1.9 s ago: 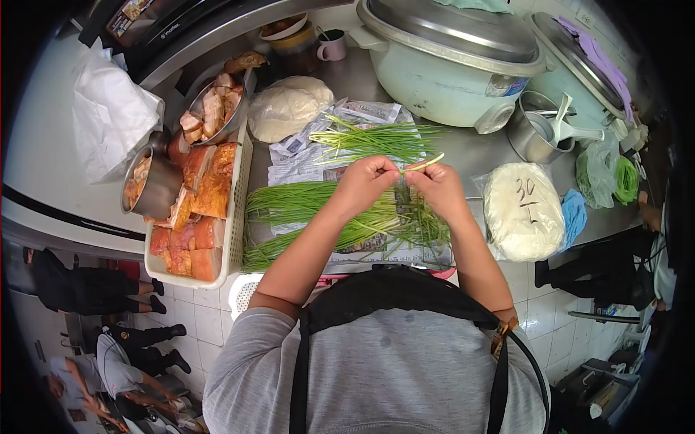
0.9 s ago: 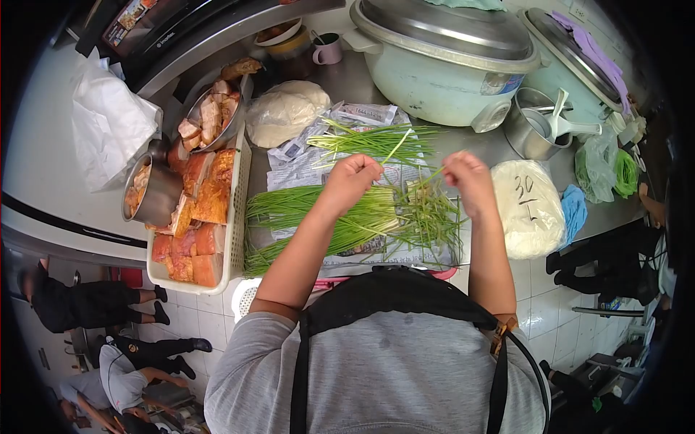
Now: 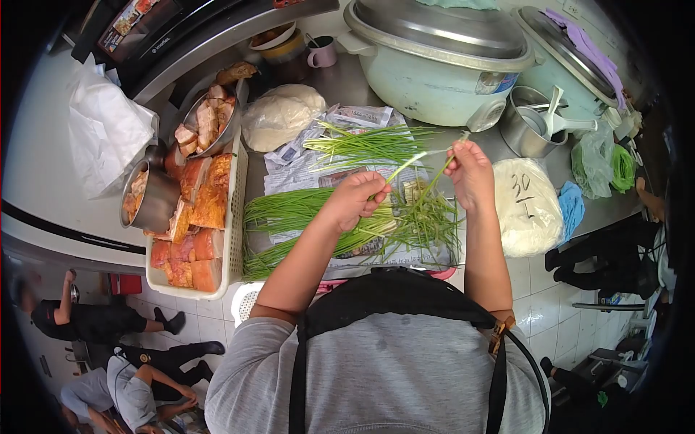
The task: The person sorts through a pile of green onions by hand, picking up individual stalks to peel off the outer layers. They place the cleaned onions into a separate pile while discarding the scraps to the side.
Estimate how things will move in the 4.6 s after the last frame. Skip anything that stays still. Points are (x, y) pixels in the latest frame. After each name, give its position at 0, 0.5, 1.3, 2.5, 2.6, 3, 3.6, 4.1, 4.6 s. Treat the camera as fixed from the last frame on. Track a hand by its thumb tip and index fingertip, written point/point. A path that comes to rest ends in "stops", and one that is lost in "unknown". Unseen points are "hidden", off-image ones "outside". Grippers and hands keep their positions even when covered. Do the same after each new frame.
green onion stalk: (378, 190) (397, 195) (403, 200) (363, 138) (369, 137) (365, 144) hidden hidden hidden
green onion stalk: hidden hidden hidden hidden hidden hidden (354, 210) (347, 176) (347, 122)
left hand: (382, 180)/(385, 189) (417, 190)/(415, 196) (412, 198)/(414, 209) (344, 116)/(355, 123) (350, 119)/(362, 124) (346, 137)/(353, 144) (357, 193)/(359, 186) (361, 153)/(367, 152) (315, 92)/(317, 89)
right hand: (457, 144)/(455, 147) (449, 155)/(451, 160) (423, 153)/(417, 153) (432, 177)/(429, 183) (457, 165)/(453, 167) (423, 207)/(426, 202) (386, 213)/(388, 211) (432, 200)/(434, 188) (408, 177)/(400, 185)

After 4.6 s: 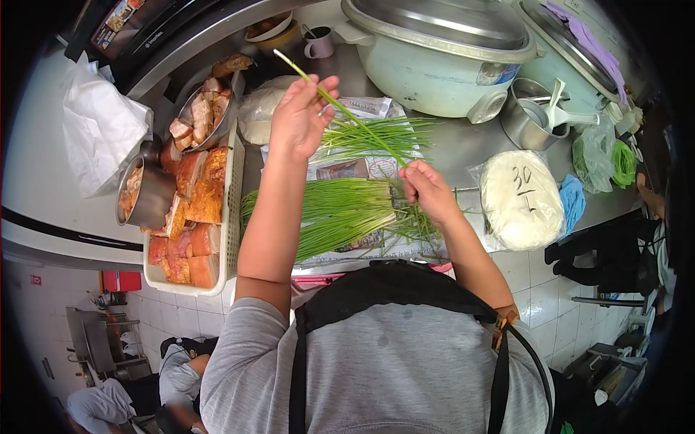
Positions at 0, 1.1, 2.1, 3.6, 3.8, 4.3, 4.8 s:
green onion stalk: (345, 113) (355, 138) hidden hidden hidden hidden hidden
green onion stalk: hidden hidden (351, 178) (361, 135) (362, 137) hidden hidden
small bunch of green onions: hidden hidden hidden hidden hidden (353, 215) (364, 202)
pair of green onions: hidden hidden hidden hidden hidden (360, 218) (371, 200)
left hand: (312, 81)/(314, 79) (330, 134)/(343, 136) (368, 169)/(367, 166) (328, 123)/(336, 123) (329, 135)/(336, 138) (357, 173)/(365, 177) (378, 195)/(376, 194)
right hand: (408, 169)/(400, 177) (383, 213)/(382, 214) (424, 177)/(427, 178) (425, 197)/(427, 196) (388, 221)/(389, 216) (390, 202)/(391, 199) (405, 172)/(405, 164)

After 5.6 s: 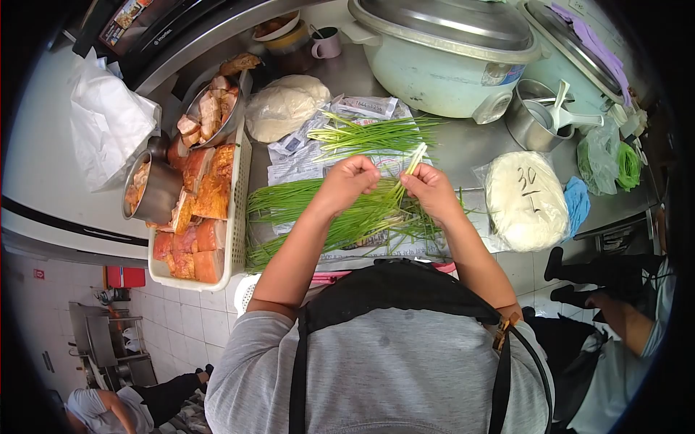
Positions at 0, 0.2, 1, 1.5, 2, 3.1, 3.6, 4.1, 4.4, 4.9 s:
small bunch of green onions: (382, 199) (348, 174) (369, 186) (381, 172) (352, 119) (377, 134) hidden hidden hidden hidden
pair of green onions: (388, 201) (392, 199) (398, 190) (427, 216) (419, 214) (428, 192) (428, 190) (414, 187) (419, 189) (418, 194)
left hand: (376, 173)/(373, 175) (367, 162)/(366, 165) (393, 177)/(397, 181) (391, 139)/(400, 148) (320, 93)/(329, 94) (416, 179)/(419, 174) (433, 177)/(432, 179) (421, 168)/(414, 169) (421, 169)/(422, 162) (428, 160)/(433, 173)
right hand: (404, 175)/(403, 179) (411, 172)/(411, 177) (420, 162)/(419, 166) (439, 195)/(445, 179) (437, 180)/(431, 183) (454, 162)/(449, 168) (451, 149)/(445, 140) (434, 165)/(432, 162) (450, 166)/(448, 164) (442, 160)/(441, 151)

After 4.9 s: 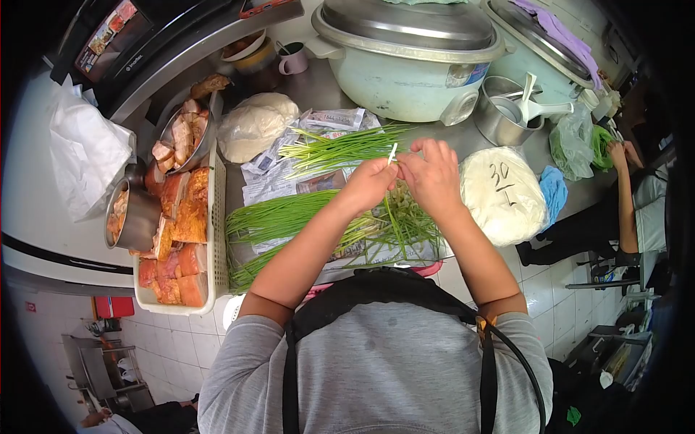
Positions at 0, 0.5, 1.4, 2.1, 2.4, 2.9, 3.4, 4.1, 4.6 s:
pair of green onions: (389, 202) (375, 179) (340, 141) (337, 148) hidden hidden hidden hidden hidden
thick green onion stalk: hidden hidden hidden hidden (328, 221) (311, 205) (340, 202) (320, 191) (344, 203)
left hand: (396, 167)/(401, 179) (365, 129)/(379, 132) (294, 131)/(297, 129) (294, 133)/(309, 132) (333, 179)/(342, 182) (340, 187)/(344, 197) (364, 177)/(367, 187) (339, 156)/(347, 163) (371, 176)/(371, 181)
right hand: (409, 166)/(407, 157) (384, 194)/(386, 200) (421, 191)/(418, 189) (357, 225)/(354, 225) (356, 211)/(356, 209) (409, 184)/(409, 184) (377, 179)/(375, 178) (409, 187)/(412, 191) (379, 200)/(385, 207)

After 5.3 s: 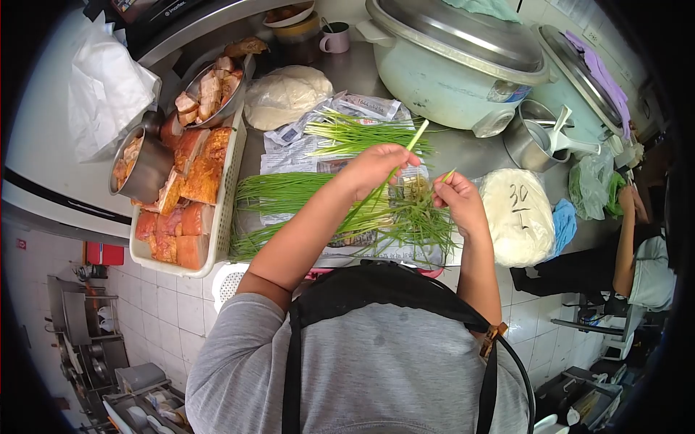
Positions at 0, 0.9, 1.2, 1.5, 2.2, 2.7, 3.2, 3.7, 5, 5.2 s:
thick green onion stalk: (380, 187) (360, 112) (350, 117) (365, 131) (361, 134) hidden hidden hidden hidden hidden
green onion stalk: hidden hidden hidden hidden hidden (352, 209) (343, 172) (339, 158) (335, 157) (358, 134)
left hand: (408, 154)/(416, 164) (330, 61)/(342, 63) (315, 95)/(320, 93) (321, 109)/(332, 109) (364, 182)/(366, 185) (354, 180)/(357, 180) (371, 187)/(372, 193) (370, 172)/(373, 169) (350, 158)/(348, 164) (349, 123)/(347, 113)
right hand: (436, 184)/(436, 185) (405, 187)/(396, 194) (482, 175)/(476, 177) (425, 212)/(426, 206) (394, 234)/(396, 231) (387, 208)/(388, 206) (406, 184)/(406, 182) (433, 210)/(437, 202) (513, 175)/(506, 171) (447, 203)/(448, 196)

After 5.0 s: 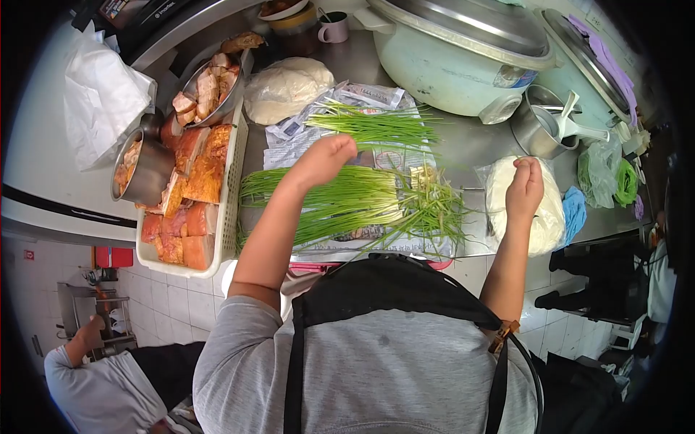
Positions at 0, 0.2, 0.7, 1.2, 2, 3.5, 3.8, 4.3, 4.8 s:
green onion stalk: (339, 150) (361, 125) hidden hidden hidden hidden hidden hidden hidden
green onion stalk: hidden hidden (349, 211) (342, 141) (366, 150) (383, 142) (373, 137) (369, 194) (334, 167)
left hand: (354, 150)/(352, 156) (352, 113)/(349, 104) (361, 136)/(368, 131) (384, 171)/(388, 169) (390, 161)/(393, 163) (394, 153)/(403, 158) (386, 149)/(394, 159) (381, 196)/(375, 205) (352, 162)/(348, 169)
right hand: (523, 163)/(516, 160) (456, 194)/(457, 186) (383, 209)/(383, 206) (392, 187)/(396, 184) (414, 169)/(413, 169) (433, 211)/(432, 213) (451, 203)/(454, 205) (416, 196)/(414, 188) (502, 152)/(498, 150)

